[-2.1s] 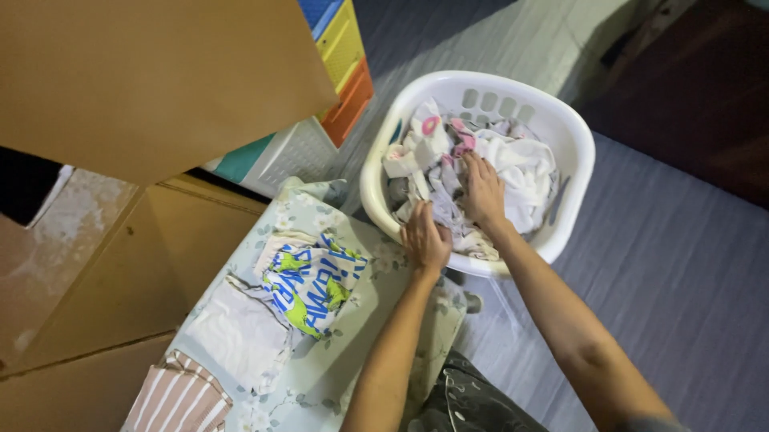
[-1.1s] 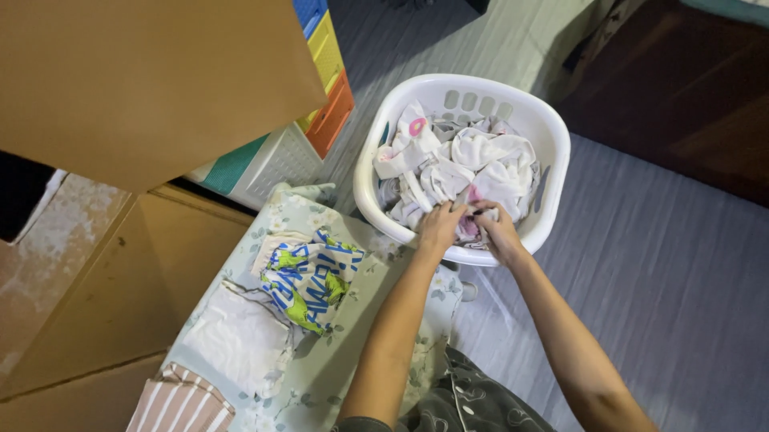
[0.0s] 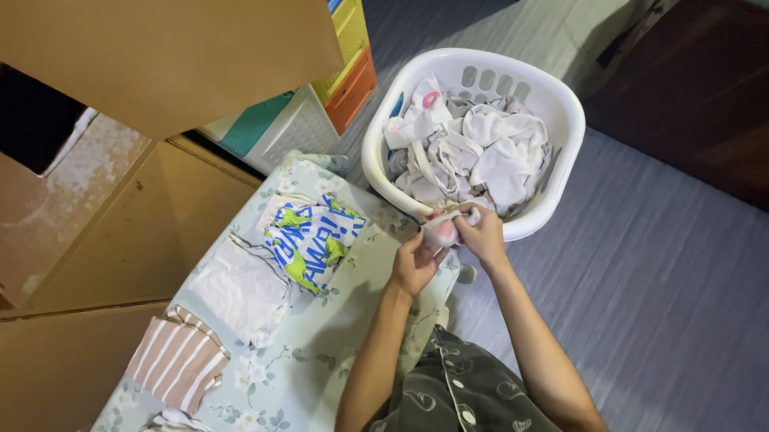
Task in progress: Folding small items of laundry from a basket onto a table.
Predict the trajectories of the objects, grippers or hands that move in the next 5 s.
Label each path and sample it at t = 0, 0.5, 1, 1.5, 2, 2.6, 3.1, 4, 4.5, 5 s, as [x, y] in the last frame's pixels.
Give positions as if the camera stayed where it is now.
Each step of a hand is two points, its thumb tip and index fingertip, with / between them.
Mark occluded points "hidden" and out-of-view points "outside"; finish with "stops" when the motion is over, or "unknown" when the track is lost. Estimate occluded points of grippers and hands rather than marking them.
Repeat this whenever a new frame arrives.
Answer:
grey and pink socks: [445, 229] [441, 264] [417, 261] [434, 267] [433, 251] [436, 246] [444, 250] [440, 258] [445, 259] [450, 250]
left hand: [424, 223]/[428, 226] [426, 249]/[417, 248] [405, 252]/[402, 251] [420, 260]/[423, 251] [429, 251]/[421, 252] [417, 231]/[421, 237] [428, 243]/[435, 231] [422, 243]/[430, 233] [433, 243]/[444, 236] [430, 237]/[441, 238]
right hand: [457, 213]/[456, 207] [433, 259]/[433, 254] [426, 245]/[431, 240] [439, 267]/[440, 252] [429, 251]/[433, 226] [442, 252]/[441, 223] [457, 255]/[460, 218] [440, 262]/[435, 251] [457, 253]/[450, 243] [459, 251]/[452, 253]

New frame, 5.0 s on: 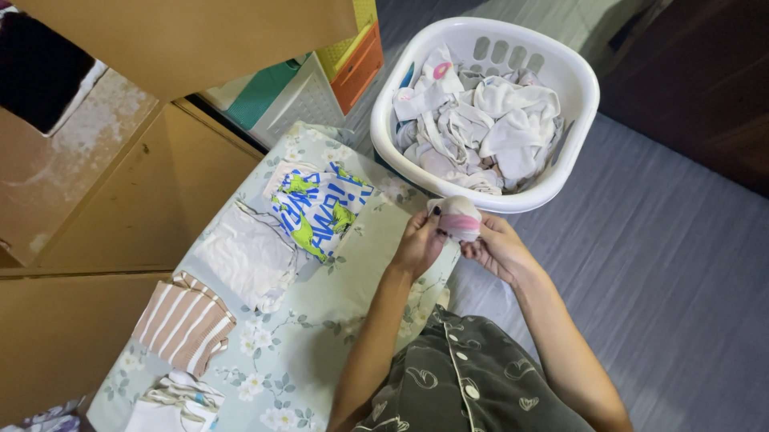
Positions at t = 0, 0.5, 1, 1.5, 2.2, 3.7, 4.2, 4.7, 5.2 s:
grey and pink socks: [458, 220] [461, 233] [415, 241] [373, 233] [366, 231] stops
white cloth garment: [519, 122] [519, 122] [519, 122] [519, 122] [519, 122] [541, 74] [513, 56] [437, 117] [447, 137]
pale lilac printed garment: hidden hidden hidden hidden hidden hidden hidden [519, 112] [499, 116]
left hand: [438, 209]/[449, 209] [441, 230]/[441, 222] [402, 238]/[397, 228] [379, 251]/[353, 240] [400, 259]/[393, 236] [472, 109]/[457, 87] [498, 107]/[452, 98] [437, 105]/[410, 96] [462, 120]/[429, 121]
right hand: [466, 223]/[459, 225] [472, 228]/[473, 219] [429, 236]/[427, 230] [414, 251]/[410, 231] [422, 243]/[418, 226] [618, 22]/[606, 16] [610, 15]/outside [497, 160]/[491, 153] [509, 105]/[507, 106]

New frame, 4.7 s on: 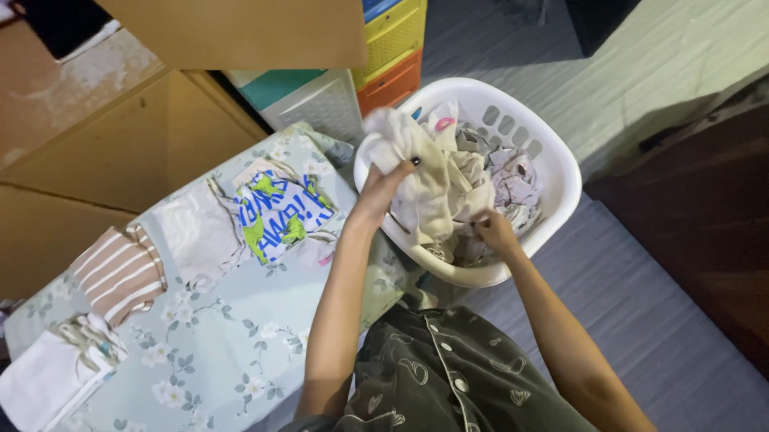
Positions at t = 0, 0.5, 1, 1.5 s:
white cloth garment: [415, 174] [425, 192] [425, 190] hidden
pale lilac printed garment: [512, 190] [488, 188] [503, 179] [431, 123]
left hand: [416, 163]/[400, 144] [444, 182]/[417, 170] [524, 225]/[499, 172] [453, 150]/[447, 130]
right hand: [476, 227]/[473, 218] [500, 181]/[499, 181] [548, 170]/[544, 149] [506, 189]/[500, 166]

